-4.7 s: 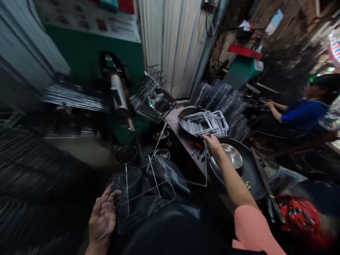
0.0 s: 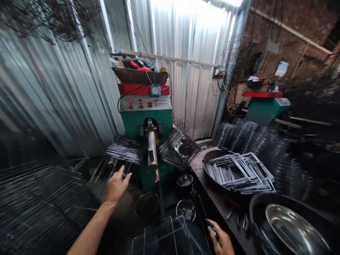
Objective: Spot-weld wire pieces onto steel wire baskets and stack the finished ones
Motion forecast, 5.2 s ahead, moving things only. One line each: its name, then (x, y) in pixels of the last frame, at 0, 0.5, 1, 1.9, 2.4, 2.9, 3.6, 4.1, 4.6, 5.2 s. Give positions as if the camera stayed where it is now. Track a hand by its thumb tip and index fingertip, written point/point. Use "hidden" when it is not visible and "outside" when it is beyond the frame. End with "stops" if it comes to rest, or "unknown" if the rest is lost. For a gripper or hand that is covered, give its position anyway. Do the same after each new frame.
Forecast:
steel wire basket: (162, 239) (162, 239) (162, 239) outside outside outside outside outside outside outside
rectangular wire frame: (205, 223) (207, 216) outside outside outside outside hidden hidden hidden hidden
rectangular wire frame: (110, 174) (99, 222) outside outside outside outside outside outside outside outside
right hand: (208, 227)/(202, 221) (219, 224)/(210, 212) (182, 235)/(177, 219) (190, 254)/(183, 236) (195, 238)/(192, 231) (180, 237)/(172, 217) (185, 245)/(179, 224) (189, 244)/(183, 237) (189, 254)/(178, 250) (182, 246)/(181, 225)

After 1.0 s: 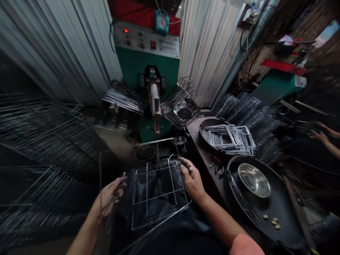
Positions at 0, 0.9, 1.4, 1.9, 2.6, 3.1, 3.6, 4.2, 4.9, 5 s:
steel wire basket: (158, 193) (161, 192) (162, 191) (162, 191) (160, 192) (165, 188) (162, 190) (160, 192) stops
rectangular wire frame: (159, 186) (162, 193) (163, 193) (163, 193) hidden hidden hidden hidden hidden hidden
rectangular wire frame: (108, 198) (127, 202) (133, 191) (140, 177) (160, 194) (154, 184) (157, 192) (159, 194) stops
bunch of small metal pieces: hidden hidden hidden hidden hidden hidden hidden (185, 171) (183, 163) (186, 165)
left hand: (125, 176)/(127, 178) (141, 188)/(133, 180) unknown
right hand: (181, 168)/(177, 159) (181, 182)/(178, 172) (187, 174)/(185, 170) (180, 168)/(175, 156) (180, 176)/(176, 165) (186, 173)/(182, 169) (183, 180)/(175, 177) (178, 176)/(178, 165) (184, 165)/(184, 160) (185, 165)/(186, 162)

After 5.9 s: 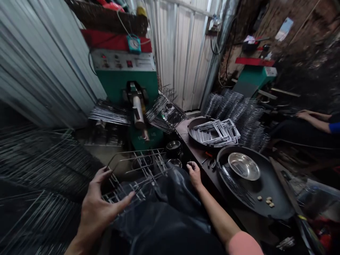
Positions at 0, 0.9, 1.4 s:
steel wire basket: (135, 175) (127, 166) (128, 161)
bunch of small metal pieces: (191, 165) (156, 158) (151, 161)
left hand: (131, 189)/(111, 172) (141, 169)/(141, 153) (141, 163)/(141, 150)
right hand: (187, 165)/(187, 166) (153, 164)/(150, 164) (148, 166)/(146, 161)

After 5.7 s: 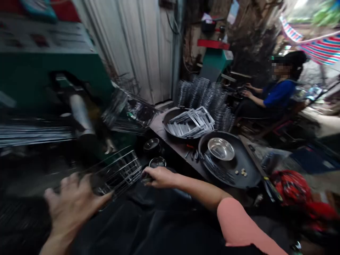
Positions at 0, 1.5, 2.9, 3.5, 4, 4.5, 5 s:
steel wire basket: (112, 177) (114, 168) hidden (101, 183) (88, 194) stops
bunch of small metal pieces: (145, 175) (113, 161) (153, 164) (162, 164) (127, 172) (124, 172) (122, 176)
right hand: (147, 184)/(143, 178) (117, 168)/(115, 169) (153, 163)/(152, 161) (158, 167)/(157, 166) (127, 179)/(123, 178) (122, 180)/(120, 177) (118, 186)/(112, 181)

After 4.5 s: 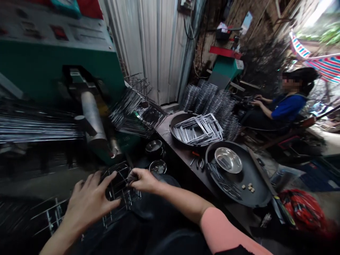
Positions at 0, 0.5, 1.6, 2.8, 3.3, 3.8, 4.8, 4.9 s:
steel wire basket: (93, 200) (90, 200) (90, 188) hidden hidden (100, 174) (118, 190) (117, 189)
bunch of small metal pieces: (131, 178) (128, 183) (121, 166) hidden hidden (196, 169) (120, 185) (120, 186)
left hand: (113, 194)/(113, 174) (111, 191)/(110, 170) (105, 174)/(105, 156) unknown
right hand: (128, 187)/(127, 184) (123, 193)/(118, 188) (118, 172)/(115, 171) (221, 180)/(218, 181) (224, 183)/(220, 184) (195, 173)/(194, 166) (124, 190)/(121, 191) (126, 192)/(123, 194)

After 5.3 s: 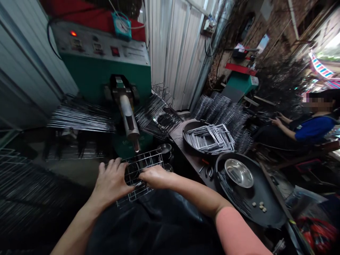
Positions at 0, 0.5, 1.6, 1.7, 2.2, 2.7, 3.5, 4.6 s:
steel wire basket: (138, 177) (140, 171) (138, 162) (139, 163) (137, 158) (135, 156) (114, 188) (113, 184)
bunch of small metal pieces: (140, 176) (141, 171) (139, 157) (139, 156) (169, 173) (185, 174) (153, 176) (142, 174)
left hand: (131, 182)/(127, 166) (133, 177)/(130, 161) (132, 161)/(128, 149) (132, 160)/(128, 149) (132, 153)/(126, 143) (124, 160)/(104, 145) (132, 183)/(127, 164) (128, 178)/(128, 160)
right hand: (144, 183)/(143, 183) (145, 177)/(143, 177) (142, 160)/(139, 160) (141, 160)/(137, 159) (169, 177)/(168, 174) (183, 170)/(184, 170) (152, 184)/(148, 182) (137, 179)/(135, 178)

